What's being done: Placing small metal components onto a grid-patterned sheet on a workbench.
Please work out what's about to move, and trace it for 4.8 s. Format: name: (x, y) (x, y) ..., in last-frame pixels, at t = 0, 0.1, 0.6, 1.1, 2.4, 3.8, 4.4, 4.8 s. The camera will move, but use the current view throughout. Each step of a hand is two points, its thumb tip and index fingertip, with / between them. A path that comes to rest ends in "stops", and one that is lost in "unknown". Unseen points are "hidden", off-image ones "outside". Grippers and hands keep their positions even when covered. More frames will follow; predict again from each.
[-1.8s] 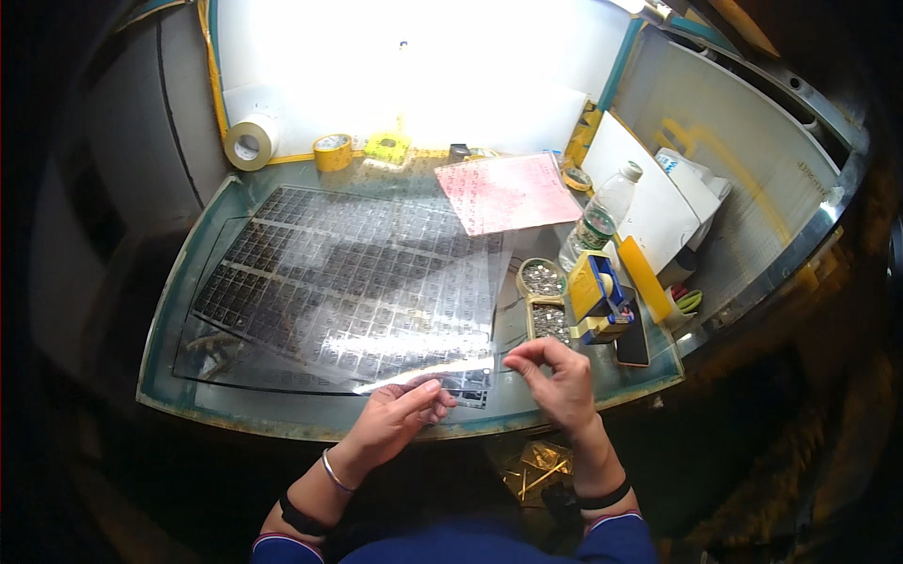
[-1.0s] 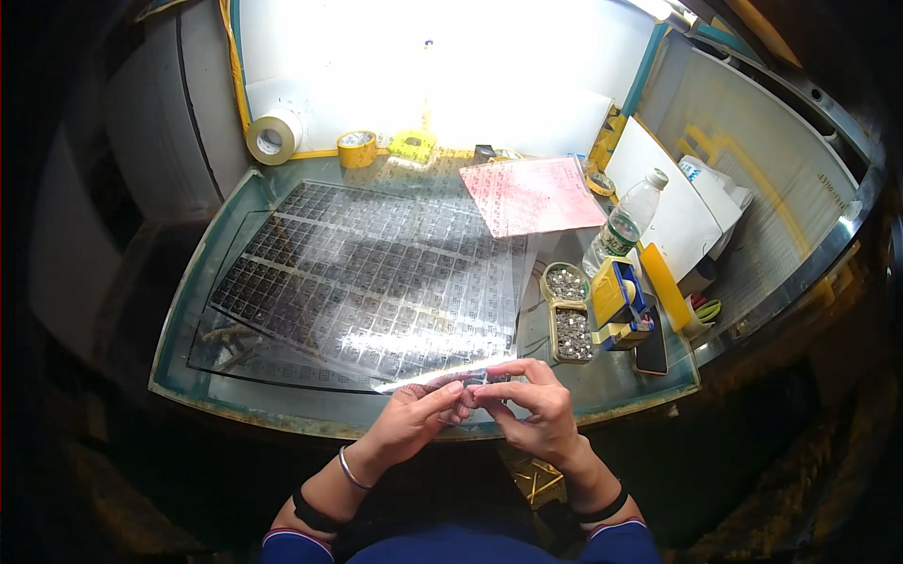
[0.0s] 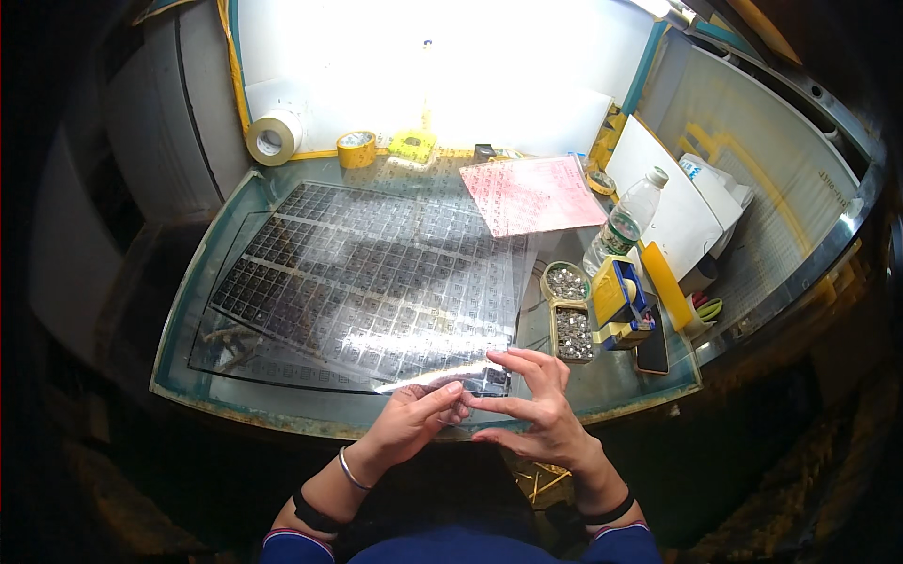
transparent printed film sheet: (395, 279) (396, 279) (398, 279) (394, 278) (416, 267) (403, 274) stops
left hand: (452, 387)/(468, 389) (452, 387)/(468, 389) (454, 386)/(471, 386) (456, 387)/(473, 382) (447, 384)/(461, 383) (450, 387)/(469, 371) stops
right hand: (484, 437)/(478, 402) (487, 432)/(479, 405) (481, 411)/(480, 403) (662, 320)/(667, 317) (639, 345)/(648, 336) (510, 377)/(512, 374) (512, 364)/(503, 372) (520, 363)/(504, 377)

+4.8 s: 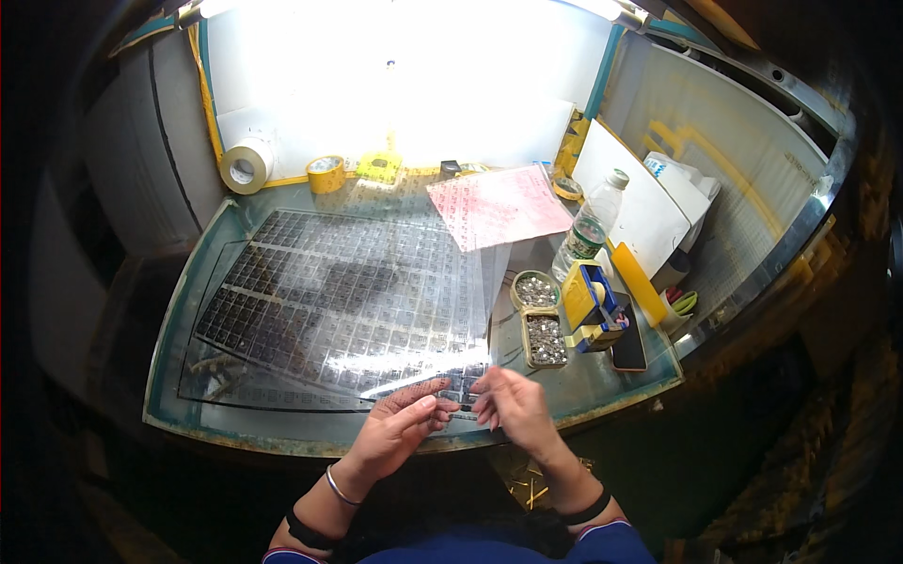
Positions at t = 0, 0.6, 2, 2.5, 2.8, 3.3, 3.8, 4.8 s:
transparent printed film sheet: (372, 293) (378, 290) (369, 297) (369, 299) (369, 299) (370, 299) (360, 281) (297, 330)
left hand: (428, 401)/(445, 385) (426, 398)/(442, 383) (428, 398)/(446, 382) (429, 397)/(447, 381) (430, 397)/(448, 381) (429, 396)/(450, 382) (414, 389)/(438, 379) (170, 443)/(165, 419)
right hand: (493, 373)/(480, 387) (615, 316)/(619, 317) (458, 419)/(464, 415) (458, 416)/(464, 414) (467, 408)/(485, 395) (453, 409)/(445, 421) (439, 405)/(438, 428) (512, 375)/(525, 348)

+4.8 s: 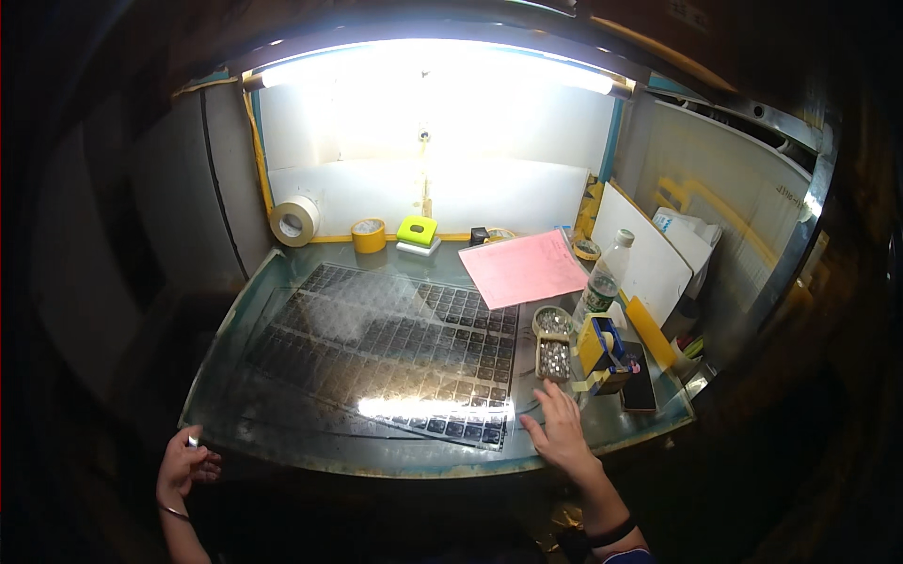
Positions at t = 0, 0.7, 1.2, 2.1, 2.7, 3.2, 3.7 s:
transparent printed film sheet: (336, 372) (368, 369) (379, 358) stops
green-handled scissors: (693, 348) (693, 348) (693, 348) (693, 348) (692, 342) (710, 325) (476, 451)
left hand: (202, 449)/(201, 429) (222, 408)/(201, 371) (341, 428)/(325, 393) (318, 416)/(302, 390) (321, 417)/(303, 390) (333, 418)/(320, 391) (450, 419)/(498, 431)
right hand: (530, 416)/(542, 392) (527, 417)/(538, 405) (544, 414)/(548, 407) (679, 363)/(690, 352) (678, 332)/(680, 335) (672, 341)/(678, 337) (482, 517)/(493, 515)

